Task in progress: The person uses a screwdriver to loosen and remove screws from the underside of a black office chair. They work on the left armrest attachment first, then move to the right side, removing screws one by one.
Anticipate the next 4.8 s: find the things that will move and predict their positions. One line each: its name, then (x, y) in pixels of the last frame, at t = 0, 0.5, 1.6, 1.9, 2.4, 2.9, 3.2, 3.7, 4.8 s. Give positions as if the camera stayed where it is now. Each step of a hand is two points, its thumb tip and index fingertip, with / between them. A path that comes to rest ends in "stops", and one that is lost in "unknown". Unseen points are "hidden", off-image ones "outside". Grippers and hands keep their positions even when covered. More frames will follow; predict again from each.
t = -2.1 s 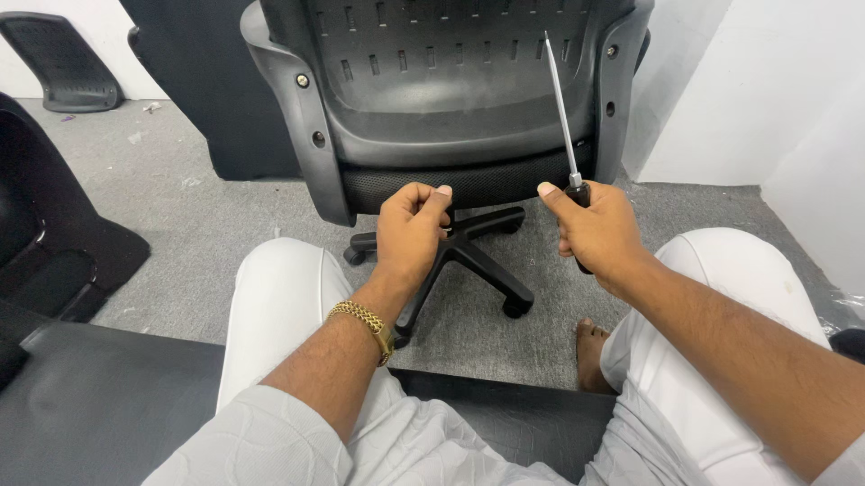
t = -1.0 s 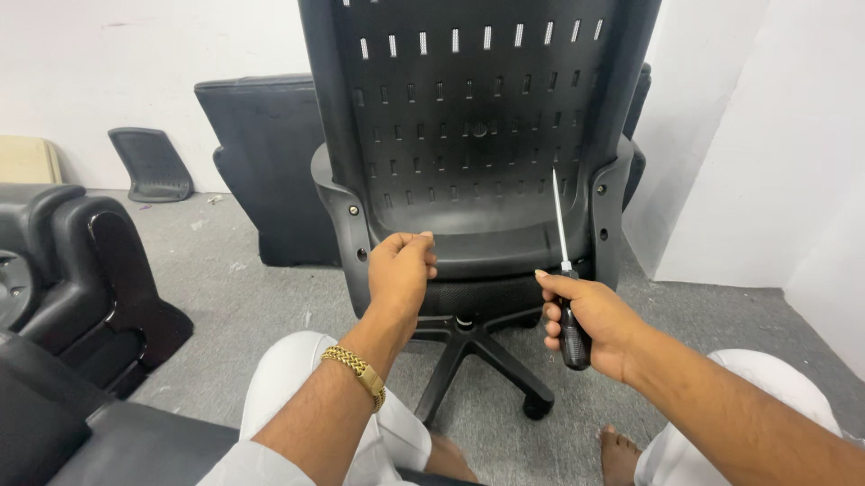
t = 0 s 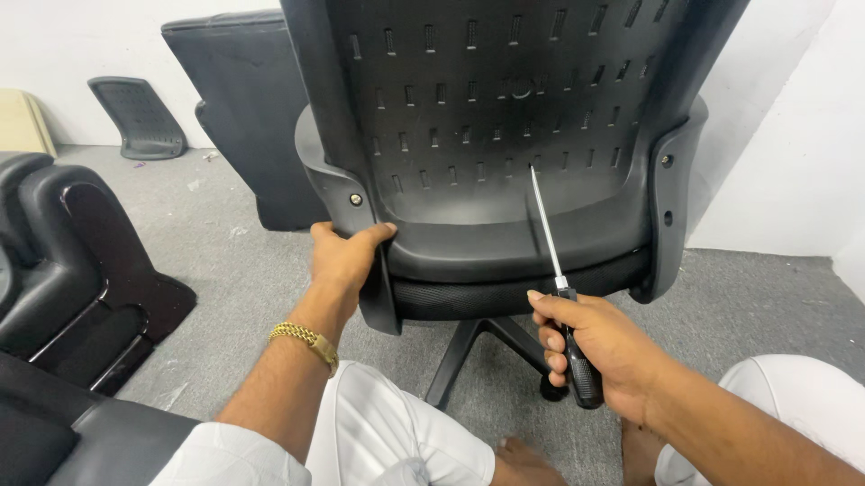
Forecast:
black-handled screwdriver: (562, 286) (551, 279) (556, 253) (547, 250) (545, 233) (562, 249) (551, 245) (552, 264) (547, 244)
black office chair: (503, 196) (479, 173) (471, 150) (464, 151) (468, 148) (469, 151) stops
left hand: (388, 228)/(342, 226) (422, 222)/(402, 232) (417, 207)/(388, 213) (417, 211)/(385, 210) (421, 209)/(385, 208) (423, 213)/(393, 210) (426, 215)/(393, 217) (421, 216)/(392, 205) (420, 216)/(392, 209)
right hand: (534, 293)/(542, 321) (525, 292)/(534, 314) (605, 296)/(578, 266) (598, 289)/(572, 256) (585, 265)/(575, 234) (582, 261)/(594, 268) (591, 263)/(592, 263) (578, 280)/(590, 281) (584, 268)/(579, 252)

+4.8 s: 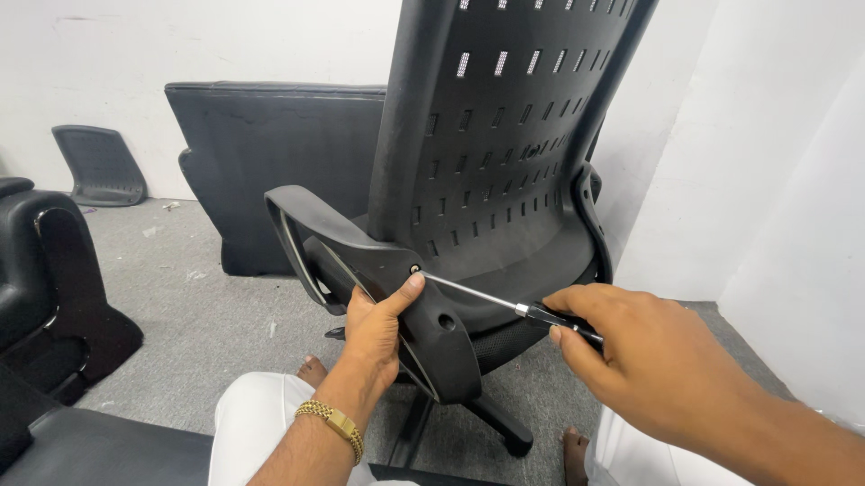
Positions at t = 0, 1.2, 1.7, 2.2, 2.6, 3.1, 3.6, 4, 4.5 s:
black-handled screwdriver: (528, 312) (525, 321) (525, 318) (516, 332) (515, 329) (525, 325) (535, 308) (524, 316) (521, 326)
right hand: (558, 334)/(554, 320) (558, 312)/(559, 330) (560, 343)/(560, 339) (536, 366)/(538, 351) (523, 343)/(529, 357) (538, 361)/(543, 343) (552, 298)/(545, 326) (559, 346)/(558, 344) (548, 320)/(551, 336)

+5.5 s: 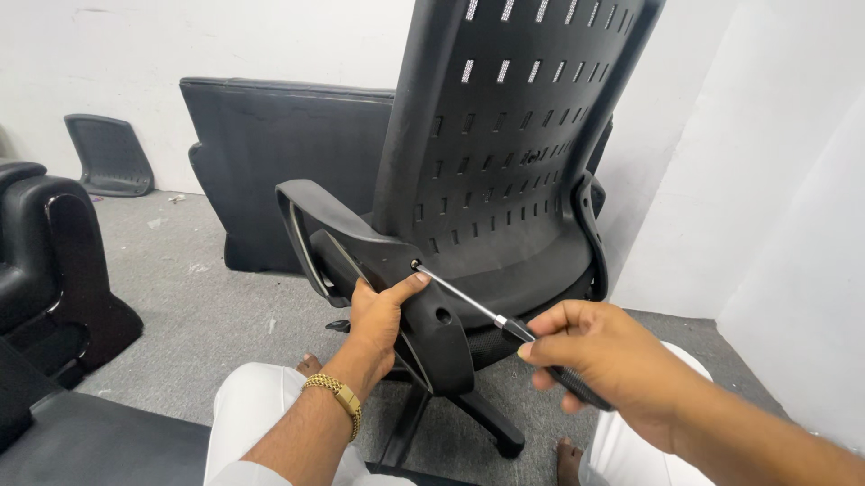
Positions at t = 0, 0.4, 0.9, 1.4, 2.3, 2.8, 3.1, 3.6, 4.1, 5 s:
black-handled screwdriver: (511, 327) (507, 313) (512, 316) (509, 322) (514, 308) (509, 313) stops
left hand: (424, 277)/(397, 268) (424, 273)/(394, 268) (424, 270)/(394, 265) (427, 271)/(392, 265) (423, 268)/(389, 263) (418, 272)/(383, 269) (419, 270)/(384, 271) (415, 269)/(378, 271) (418, 269)/(376, 274) (424, 267)/(384, 275)
right hand: (518, 343)/(527, 350) (527, 311)/(520, 334) (519, 333)/(524, 349) (538, 328)/(520, 348) (533, 337)/(532, 316) (527, 339)/(521, 313) (525, 342)/(518, 315) (527, 346)/(523, 316) (520, 342)/(523, 317) (522, 330)/(520, 335)

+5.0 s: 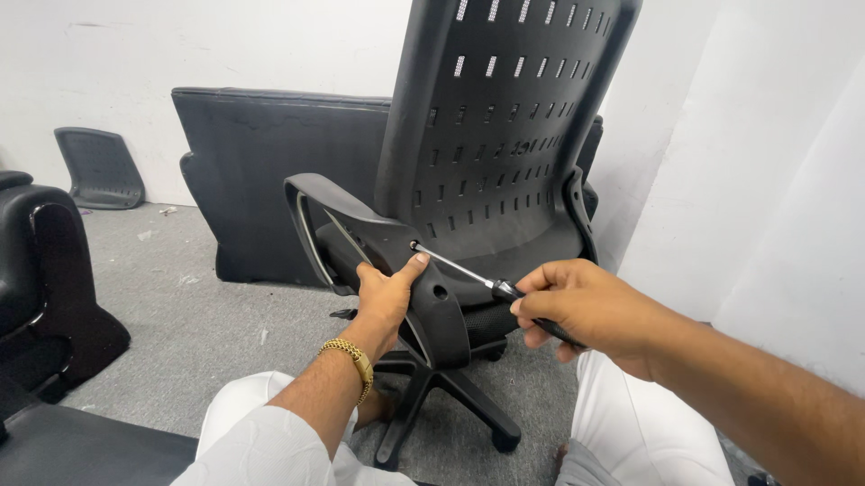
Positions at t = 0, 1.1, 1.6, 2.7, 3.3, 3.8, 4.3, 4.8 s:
right hand: (516, 301)/(514, 308) (527, 294)/(521, 274) (519, 290)/(527, 301) (529, 303)/(537, 296) (515, 309)/(523, 305) (520, 296)/(520, 286) (520, 317)/(521, 308) (520, 287)/(509, 312)

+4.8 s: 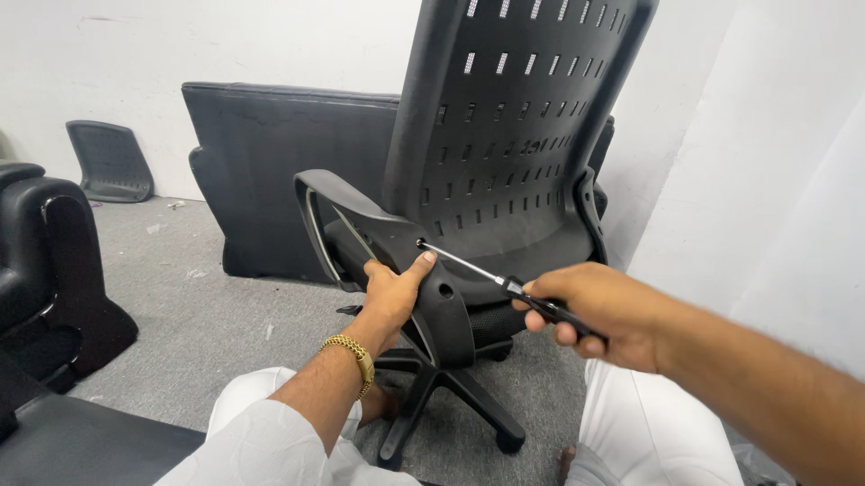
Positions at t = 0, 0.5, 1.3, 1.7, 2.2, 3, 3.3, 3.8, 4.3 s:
right hand: (529, 286)/(518, 311) (533, 308)/(537, 309) (533, 306)/(533, 292) (531, 286)/(518, 309) (534, 314)/(528, 288) (534, 306)/(543, 311) (524, 285)/(518, 305) (534, 309)/(541, 305) (529, 320)/(530, 318)

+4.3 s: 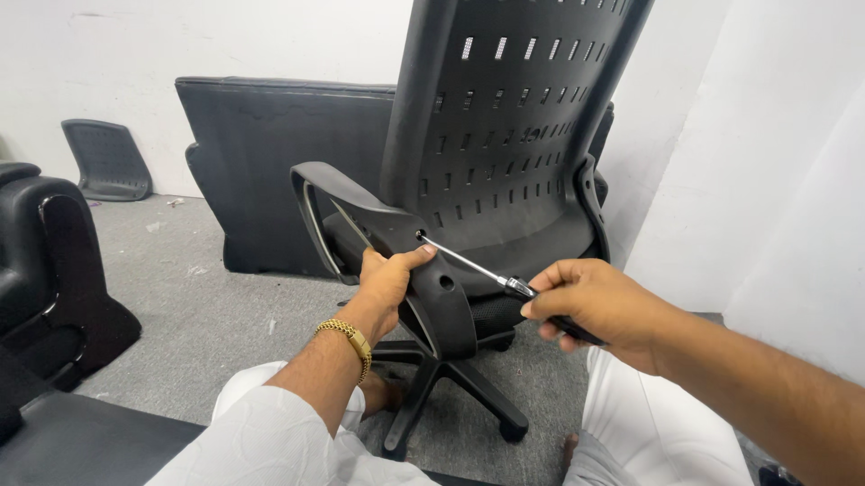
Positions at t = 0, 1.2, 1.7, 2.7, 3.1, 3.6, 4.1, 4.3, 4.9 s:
right hand: (526, 306)/(528, 303) (532, 298)/(538, 287) (533, 274)/(530, 293) (526, 302)/(539, 303) (532, 284)/(529, 304) (532, 296)/(540, 291) (531, 278)/(513, 302) (520, 299)/(520, 275) (526, 293)/(528, 283)

